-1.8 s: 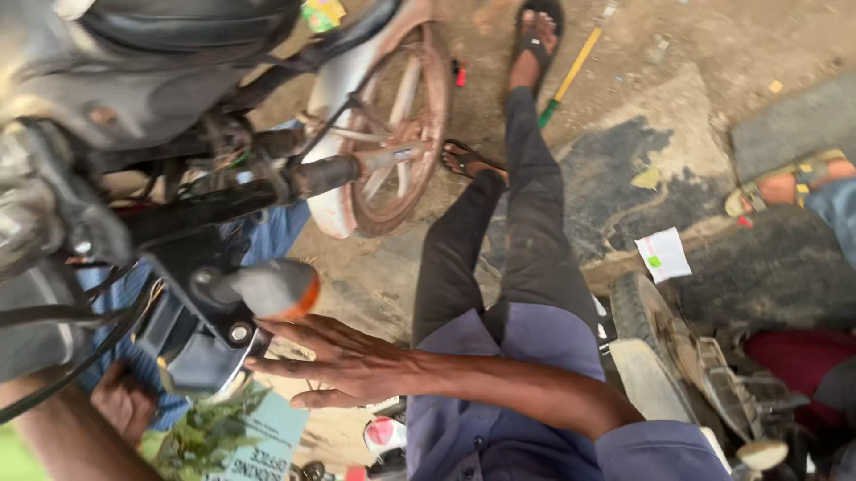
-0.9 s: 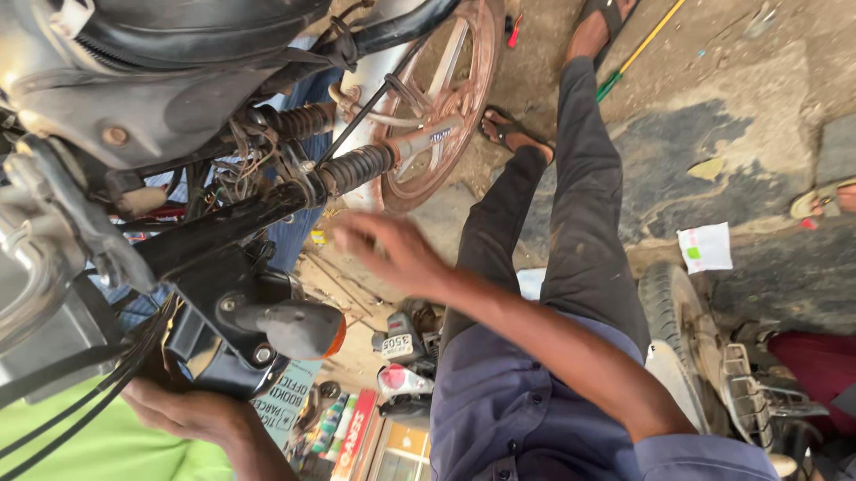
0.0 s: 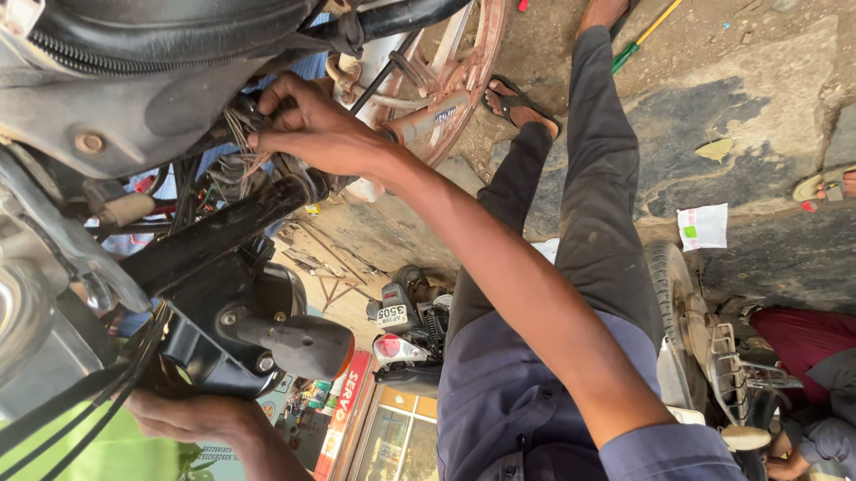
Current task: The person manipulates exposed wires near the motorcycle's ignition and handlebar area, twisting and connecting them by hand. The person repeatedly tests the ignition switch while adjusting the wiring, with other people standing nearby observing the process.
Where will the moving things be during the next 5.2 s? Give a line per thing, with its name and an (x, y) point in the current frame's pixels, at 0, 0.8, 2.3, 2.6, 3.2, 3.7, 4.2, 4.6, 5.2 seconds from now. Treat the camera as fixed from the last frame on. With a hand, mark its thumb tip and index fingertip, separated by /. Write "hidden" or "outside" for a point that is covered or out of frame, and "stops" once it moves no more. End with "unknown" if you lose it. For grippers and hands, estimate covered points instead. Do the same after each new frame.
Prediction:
black round headlight housing: (234, 341) (238, 340) (234, 338) (232, 329) (245, 257) (234, 262) (294, 271) (294, 198) (294, 198)
multicoloured wiring harness with white connectors: (243, 147) (237, 149) (237, 150) (231, 142) hidden hidden (245, 242) stops
left hand: (127, 395)/(138, 353) (133, 410)/(139, 372) (130, 396)/(150, 350) (123, 380)/(135, 335) (145, 285)/(118, 279) (249, 286)/(229, 258) (309, 297)/(296, 278) (263, 232)/(245, 219) (293, 205)/(284, 195)
right hand: (249, 143)/(261, 110) (255, 172)/(272, 138) (248, 176)/(268, 138) (249, 161)/(266, 123) (399, 419)/(388, 333) unknown

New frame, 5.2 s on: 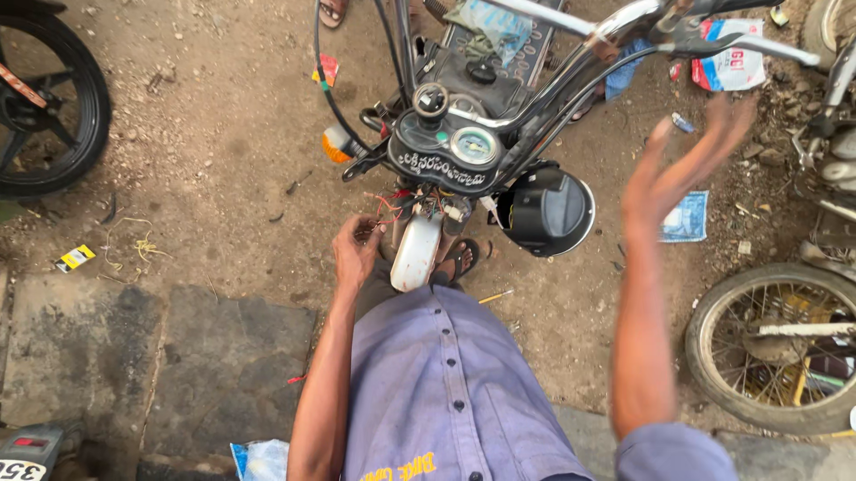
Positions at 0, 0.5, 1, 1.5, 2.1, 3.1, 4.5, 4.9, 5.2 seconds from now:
red and orange wires: (387, 207) (381, 208) (383, 197) (383, 197) (383, 197) (383, 197) (383, 197) (387, 215) (391, 231)
multicoloured wiring harness with white connectors: (441, 207) (441, 207) (441, 207) (444, 212) (447, 219) (448, 216) (446, 239) stops
left hand: (383, 223)/(377, 216) (372, 223)/(370, 221) (407, 247)/(407, 225) (431, 214)/(423, 202) (428, 251)/(421, 235) (413, 197)/(418, 199) (415, 261)/(421, 254) (397, 248)/(401, 241) (403, 251)/(408, 247)
right hand: (663, 125)/(711, 98) (433, 221)/(435, 215) (412, 234)/(424, 215) (457, 237)/(452, 232) (455, 219)/(446, 220) (445, 212)/(441, 211) (432, 249)/(449, 239) (457, 248)/(452, 236) (458, 250)/(446, 243)

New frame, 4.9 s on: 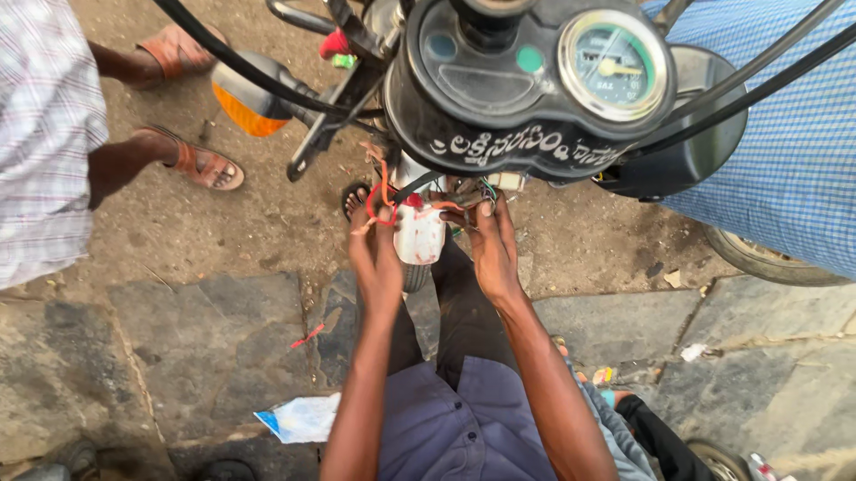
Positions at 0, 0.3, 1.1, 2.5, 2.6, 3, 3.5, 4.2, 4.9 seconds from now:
multicoloured wiring harness with white connectors: (475, 195) (483, 200) (480, 207) (471, 192) (471, 200) (471, 202) (467, 216) hidden hidden
left hand: (393, 218)/(395, 204) (399, 213)/(403, 204) (333, 199)/(336, 185) (357, 171)/(351, 153) (364, 177)/(342, 154) (399, 212)/(389, 200) (414, 210)/(403, 201) (422, 215)/(417, 214) (420, 209)/(401, 196)
right hand: (486, 203)/(469, 181) (493, 211)/(468, 199) (473, 213)/(469, 199) (497, 177)/(480, 185) (503, 189)/(487, 194) (483, 233)/(492, 215) (455, 235)/(468, 216) (463, 225)/(466, 217) (497, 218)/(492, 220)

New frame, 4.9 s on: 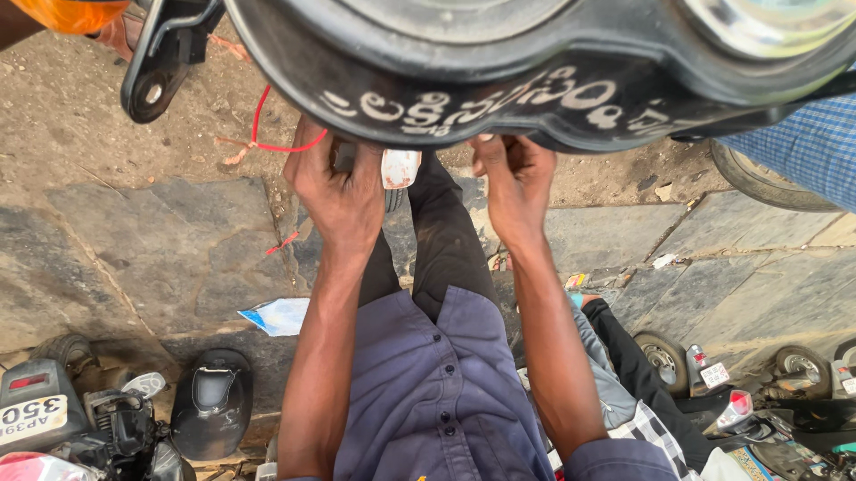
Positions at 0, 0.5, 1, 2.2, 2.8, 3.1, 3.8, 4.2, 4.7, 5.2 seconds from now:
multicoloured wiring harness with white connectors: hidden hidden hidden (326, 65) (224, 42) (286, 75) hidden hidden (509, 128) hidden
left hand: (380, 120)/(354, 100) (372, 120)/(364, 101) (375, 164)/(370, 158) (317, 101)/(310, 80) (215, 89)/(225, 86) (273, 111)/(278, 99) (363, 114)/(358, 111) (402, 113)/(412, 123) (432, 120)/(417, 102) (356, 126)/(330, 119)
right hand: (482, 133)/(476, 134) (532, 106)/(533, 104) (423, 170)/(424, 170) (367, 97)/(381, 86) (298, 138)/(294, 116) (335, 136)/(333, 119) (446, 130)/(469, 131) (519, 117)/(526, 94) (507, 110)/(500, 96) (465, 139)/(456, 145)

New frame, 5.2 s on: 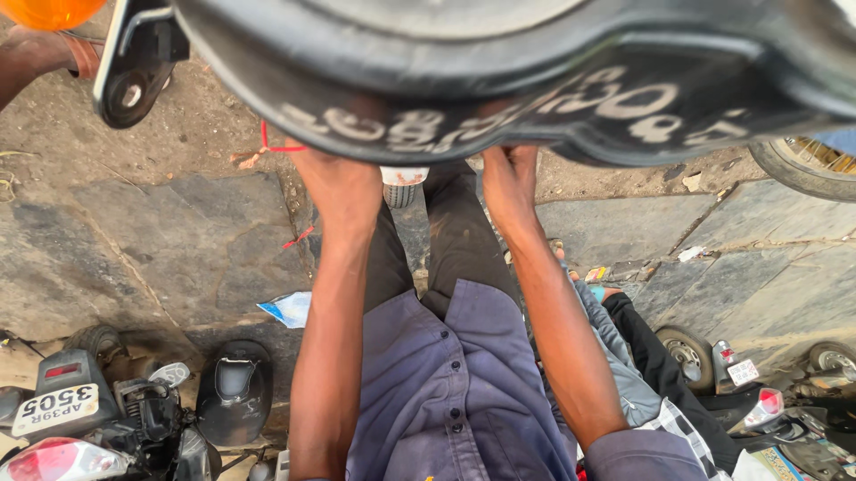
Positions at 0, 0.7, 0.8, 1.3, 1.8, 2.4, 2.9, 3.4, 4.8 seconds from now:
red and orange wires: (270, 144) (270, 144) (270, 144) (270, 144) (270, 144) (270, 144) (270, 144) (270, 144) (346, 109)
multicoloured wiring harness with white connectors: hidden hidden hidden (400, 82) (355, 18) (330, 8) (414, 23) stops
left hand: (367, 117)/(340, 110) (420, 156)/(403, 144) (411, 150)/(395, 139) (339, 102)/(350, 106) (347, 100)/(317, 100) (289, 84)/(299, 104) (361, 119)/(351, 113) (177, 11)/outside (259, 47)/(254, 40)
right hand: (483, 129)/(474, 135) (455, 137)/(450, 132) (451, 138)/(447, 129) (483, 131)/(467, 125) (441, 187)/(443, 176) (480, 151)/(466, 140) (424, 187)/(413, 168) (344, 168)/(331, 122) (433, 137)/(429, 111)

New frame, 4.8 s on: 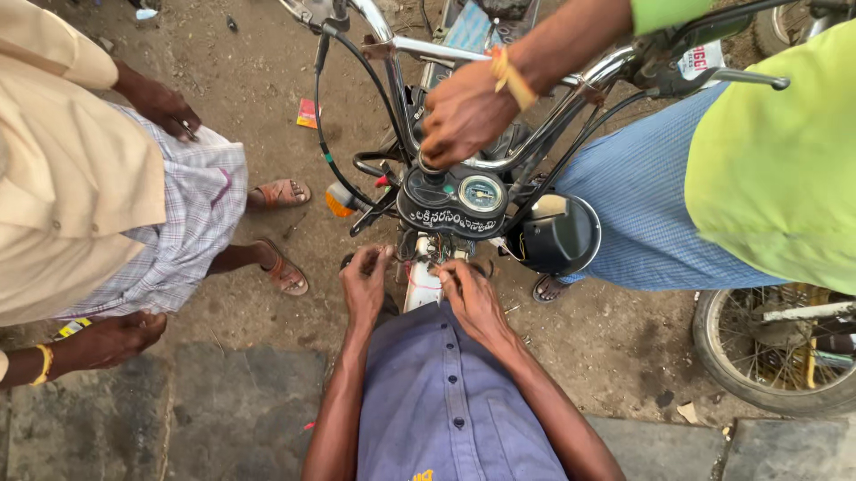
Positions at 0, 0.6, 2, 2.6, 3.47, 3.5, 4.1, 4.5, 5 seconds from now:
red and orange wires: (415, 266) (424, 303) (442, 282) (439, 287) (426, 296) (426, 296) (426, 291) (419, 287) (418, 285)
left hand: (386, 254)/(383, 252) (354, 302)/(354, 297) (427, 282)/(421, 266) (429, 282)/(418, 262) (410, 286)/(405, 281) (407, 285)/(403, 280) (382, 281)/(382, 266) (415, 318)/(426, 299) (414, 312)/(420, 303)
right hand: (441, 276)/(441, 271) (407, 294)/(406, 301) (435, 253)/(428, 267) (445, 279)/(436, 270) (447, 285)/(444, 276) (446, 287)/(444, 278) (446, 294)/(443, 286) (439, 300)/(438, 292) (436, 312)/(443, 304)

